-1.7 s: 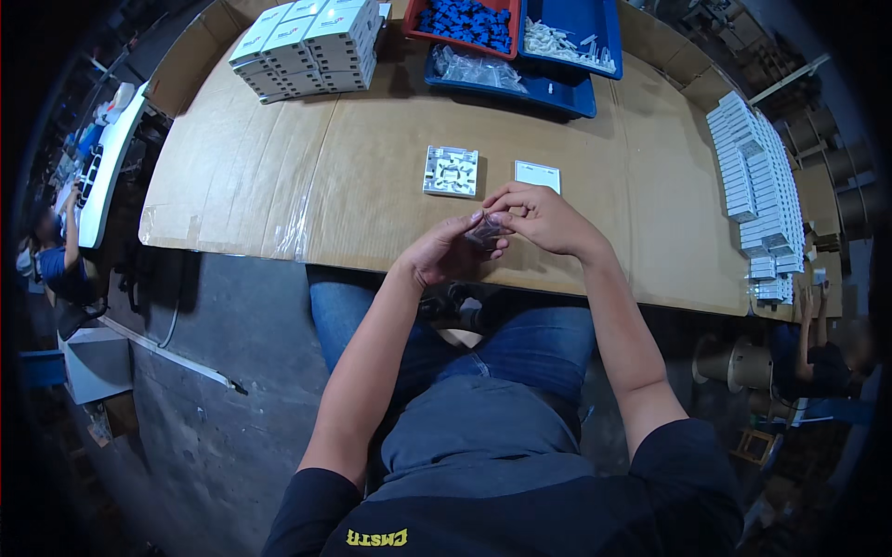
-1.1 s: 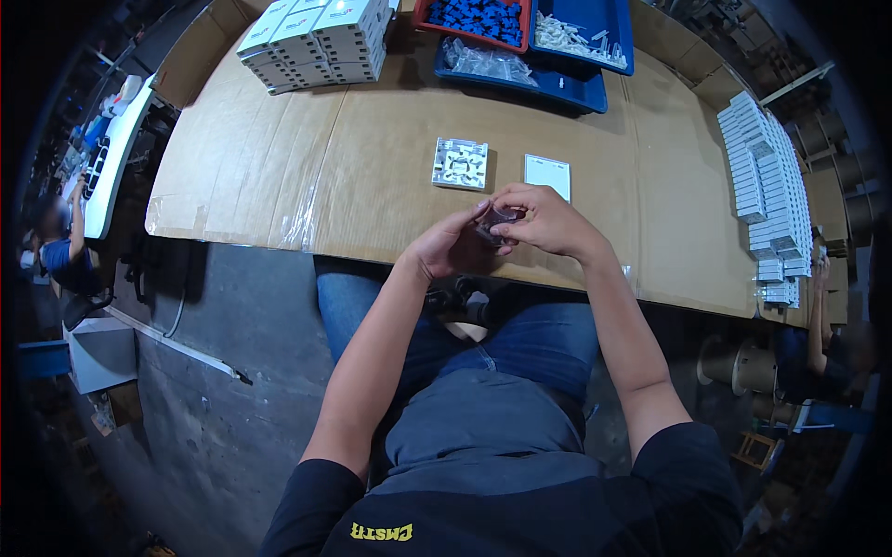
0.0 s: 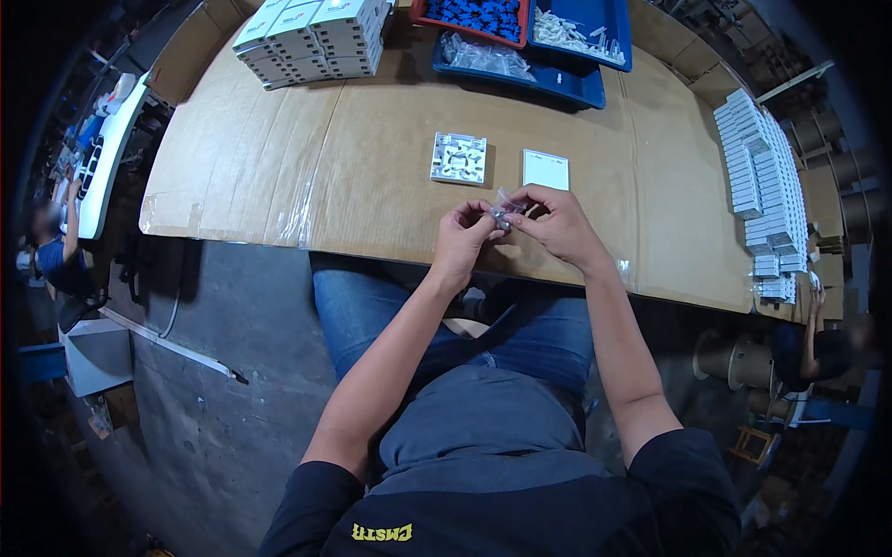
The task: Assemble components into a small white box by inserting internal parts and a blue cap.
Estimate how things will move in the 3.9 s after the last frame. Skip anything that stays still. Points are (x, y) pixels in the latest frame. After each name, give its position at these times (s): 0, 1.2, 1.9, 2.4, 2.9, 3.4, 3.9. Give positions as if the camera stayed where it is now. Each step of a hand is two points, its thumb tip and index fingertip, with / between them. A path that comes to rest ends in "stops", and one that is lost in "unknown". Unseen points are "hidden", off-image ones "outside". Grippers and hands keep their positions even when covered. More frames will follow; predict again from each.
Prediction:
small clear plastic bag: (503, 212) (509, 215) (501, 236) (487, 242) (481, 217) (485, 220) (491, 216)
small white plastic wall plug: hidden hidden hidden hidden hidden (591, 27) (520, 177)
left hand: (493, 212)/(493, 209) (496, 215)/(500, 211) (488, 207)/(515, 226) (485, 213)/(509, 227) (458, 191)/(493, 194) (466, 197)/(499, 199) (473, 192)/(509, 200)
right hand: (510, 218)/(507, 206) (512, 219)/(515, 213) (509, 227)/(506, 231) (501, 249)/(501, 241) (576, 55)/(578, 54) (592, 34)/(593, 33) (528, 174)/(524, 168)

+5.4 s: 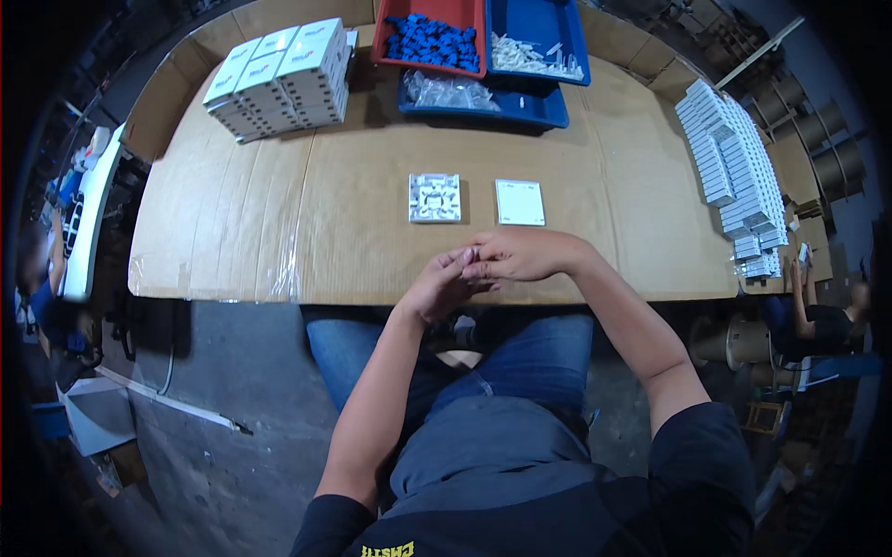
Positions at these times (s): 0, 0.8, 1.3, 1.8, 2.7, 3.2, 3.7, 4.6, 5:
small clear plastic bag: hidden (468, 257) (467, 255) (469, 251) (465, 254) (474, 258) (485, 255) (482, 266) (478, 274)
thin white plastic stick: hidden hidden (551, 48) (564, 85) hidden hidden hidden hidden hidden
left hand: (465, 250)/(489, 254) (452, 236)/(482, 239) (450, 236)/(480, 239) (446, 235)/(480, 239) (452, 233)/(479, 238) (467, 244)/(489, 252) (480, 260)/(478, 253) (470, 260)/(467, 255) (469, 262)/(468, 258)
right hand: (473, 272)/(473, 277) (547, 48)/(557, 49) (557, 51)/(558, 47) (569, 82)/(566, 80) (475, 236)/(474, 230) (490, 264)/(490, 256) (498, 258)/(509, 232) (496, 261)/(491, 254) (490, 266)/(486, 260)

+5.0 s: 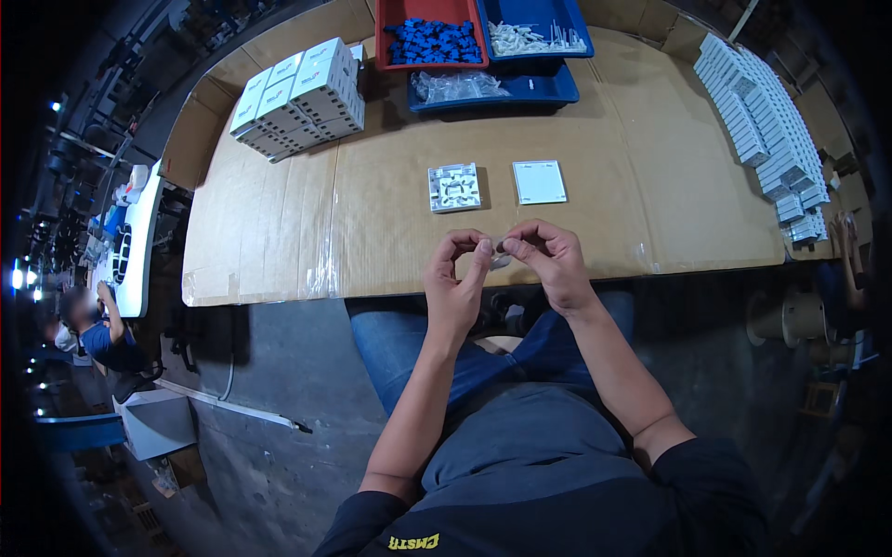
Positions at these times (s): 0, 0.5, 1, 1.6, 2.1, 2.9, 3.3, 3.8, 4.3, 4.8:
small clear plastic bag: (498, 255) (494, 250) (503, 253) (496, 262) (500, 253) (493, 242) (500, 250) (490, 233) (451, 186) (455, 191)
left hand: (486, 244)/(487, 240) (495, 249)/(490, 242) (492, 250)/(492, 245) (481, 249)/(499, 255) (480, 246)/(478, 240) (485, 254)/(478, 234) (486, 261)/(484, 244) (476, 247)/(473, 232) (437, 188)/(436, 179) (450, 213)/(446, 196)
right hand: (508, 246)/(505, 241) (507, 245)/(504, 238) (512, 243)/(510, 239) (516, 262)/(515, 252) (510, 263)/(504, 245) (510, 253)/(507, 236) (515, 251)/(513, 240) (505, 233)/(498, 225) (470, 184)/(466, 176) (474, 193)/(472, 192)

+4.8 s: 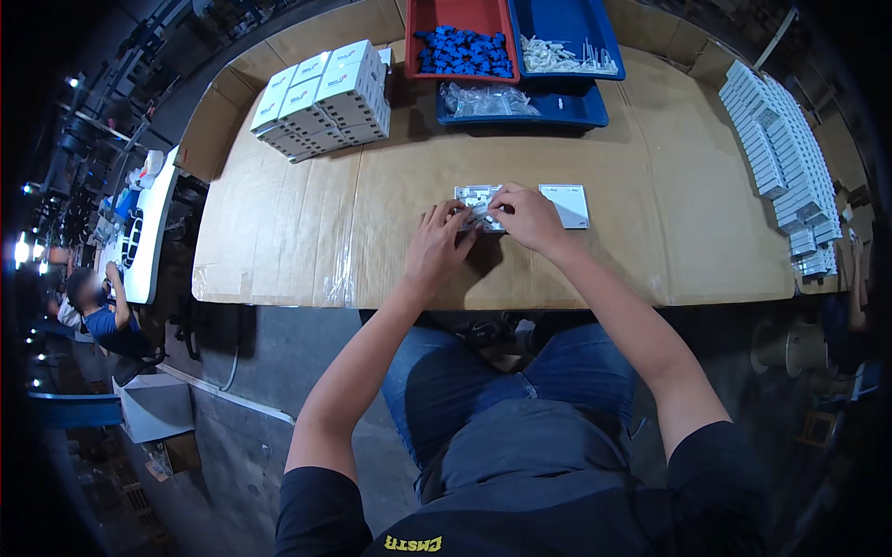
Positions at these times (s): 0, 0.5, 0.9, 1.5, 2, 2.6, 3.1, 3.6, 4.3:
blue plastic cap: hidden hidden hidden hidden (445, 25) (538, 2) (584, 28) (507, 161) (469, 204)
left hand: (472, 231)/(469, 213) (472, 240)/(475, 218) (477, 240)/(475, 218) (493, 245)/(463, 197) unknown
right hand: (497, 213)/(495, 211) (503, 218)/(502, 214) (516, 184)/(513, 179) (470, 37)/(462, 31) (455, 32)/(444, 21) (555, 10)/outside (609, 18)/(553, 8) (518, 158)/(508, 152) (476, 214)/(469, 196)

